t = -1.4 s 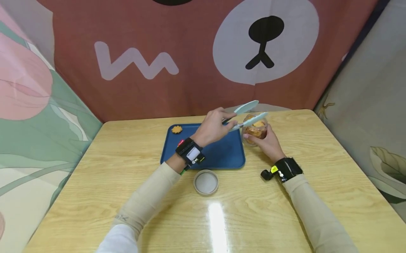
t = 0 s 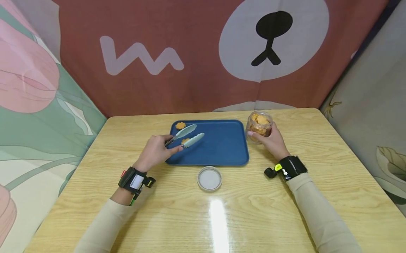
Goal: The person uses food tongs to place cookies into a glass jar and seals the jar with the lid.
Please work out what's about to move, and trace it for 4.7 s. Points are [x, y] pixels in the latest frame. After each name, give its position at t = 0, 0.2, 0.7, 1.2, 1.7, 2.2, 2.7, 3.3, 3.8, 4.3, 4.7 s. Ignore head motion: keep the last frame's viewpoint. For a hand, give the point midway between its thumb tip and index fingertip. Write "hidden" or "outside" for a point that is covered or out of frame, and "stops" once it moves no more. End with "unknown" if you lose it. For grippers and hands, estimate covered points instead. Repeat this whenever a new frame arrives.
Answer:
metal tongs with light blue tips: [172, 143] [169, 145] [167, 150] [168, 148] [177, 143] [197, 133] [220, 121] [236, 120] [242, 124] [240, 124] [224, 120]
flower-shaped orange cookie: [185, 141] [185, 141] [185, 141] [191, 145] [199, 140] [221, 130] [240, 126] [261, 121] hidden hidden hidden
left hand: [181, 145] [178, 149] [173, 154] [176, 149] [186, 145] [206, 136] [230, 122] [246, 122] [250, 128] [248, 128] [233, 119]

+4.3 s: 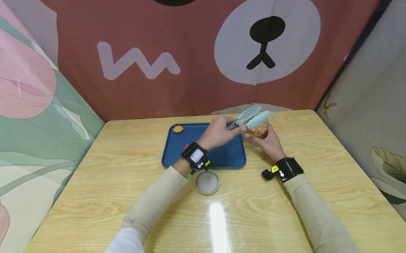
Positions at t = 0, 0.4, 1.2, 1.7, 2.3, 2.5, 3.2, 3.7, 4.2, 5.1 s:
metal tongs with light blue tips: [236, 126] [220, 123] [181, 124] [168, 131] [162, 137] [161, 136] [168, 132] [190, 126] [211, 123] [234, 124]
flower-shaped orange cookie: [178, 129] [178, 129] [178, 129] [178, 129] [178, 129] hidden hidden hidden hidden [258, 123]
left hand: [244, 130] [229, 121] [191, 123] [175, 130] [167, 141] [166, 140] [175, 133] [198, 129] [219, 128] [243, 128]

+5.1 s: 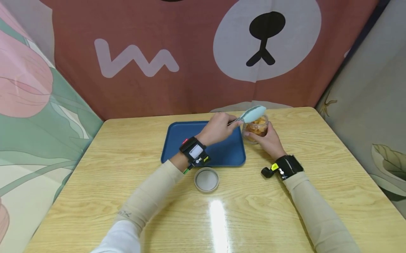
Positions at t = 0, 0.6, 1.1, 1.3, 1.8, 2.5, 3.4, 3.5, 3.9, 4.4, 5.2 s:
metal tongs with light blue tips: [233, 122] [233, 123] [226, 118] [218, 118] [186, 123] [146, 142] [148, 147] stops
left hand: [243, 126] [239, 129] [236, 115] [228, 116] [193, 121] [149, 138] [151, 145] [152, 146] [150, 145] [187, 158] [217, 180]

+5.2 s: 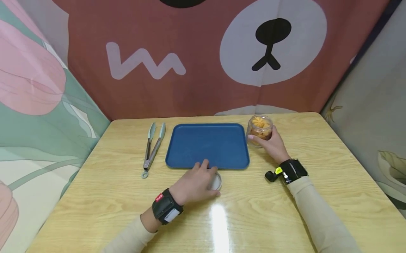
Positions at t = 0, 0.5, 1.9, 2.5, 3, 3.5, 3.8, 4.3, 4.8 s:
clear cookie jar: [260, 130] [260, 130] [243, 132] [234, 139] [230, 140] [230, 141] [230, 140] [229, 142] [227, 163]
round white jar lid: [211, 181] [214, 166] [224, 119] [232, 124] [227, 129] [226, 130] [225, 129] [224, 131] [223, 146]
left hand: [221, 182] [220, 166] [233, 120] [240, 126] [236, 128] [234, 130] [233, 128] [233, 129] [236, 150]
right hand: [260, 129] [261, 129] [239, 128] [229, 133] [226, 138] [225, 139] [225, 140] [223, 140] [223, 162]

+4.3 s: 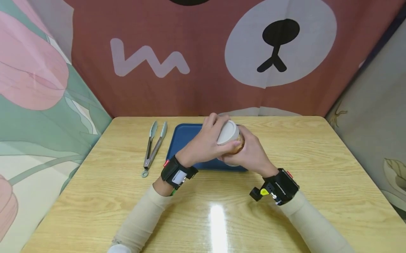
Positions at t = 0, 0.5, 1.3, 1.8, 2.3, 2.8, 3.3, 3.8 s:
clear cookie jar: [232, 144] [230, 166] [227, 147] [225, 159] [228, 155] [254, 142] [264, 139] [266, 138]
round white jar lid: [227, 133] [225, 148] [221, 135] [221, 145] [226, 142] [255, 130] [267, 130] [269, 130]
left hand: [237, 132] [239, 152] [236, 131] [235, 142] [239, 141] [224, 131] [221, 133] [218, 135]
right hand: [225, 142] [225, 164] [221, 147] [216, 153] [222, 150] [250, 140] [262, 138] [266, 136]

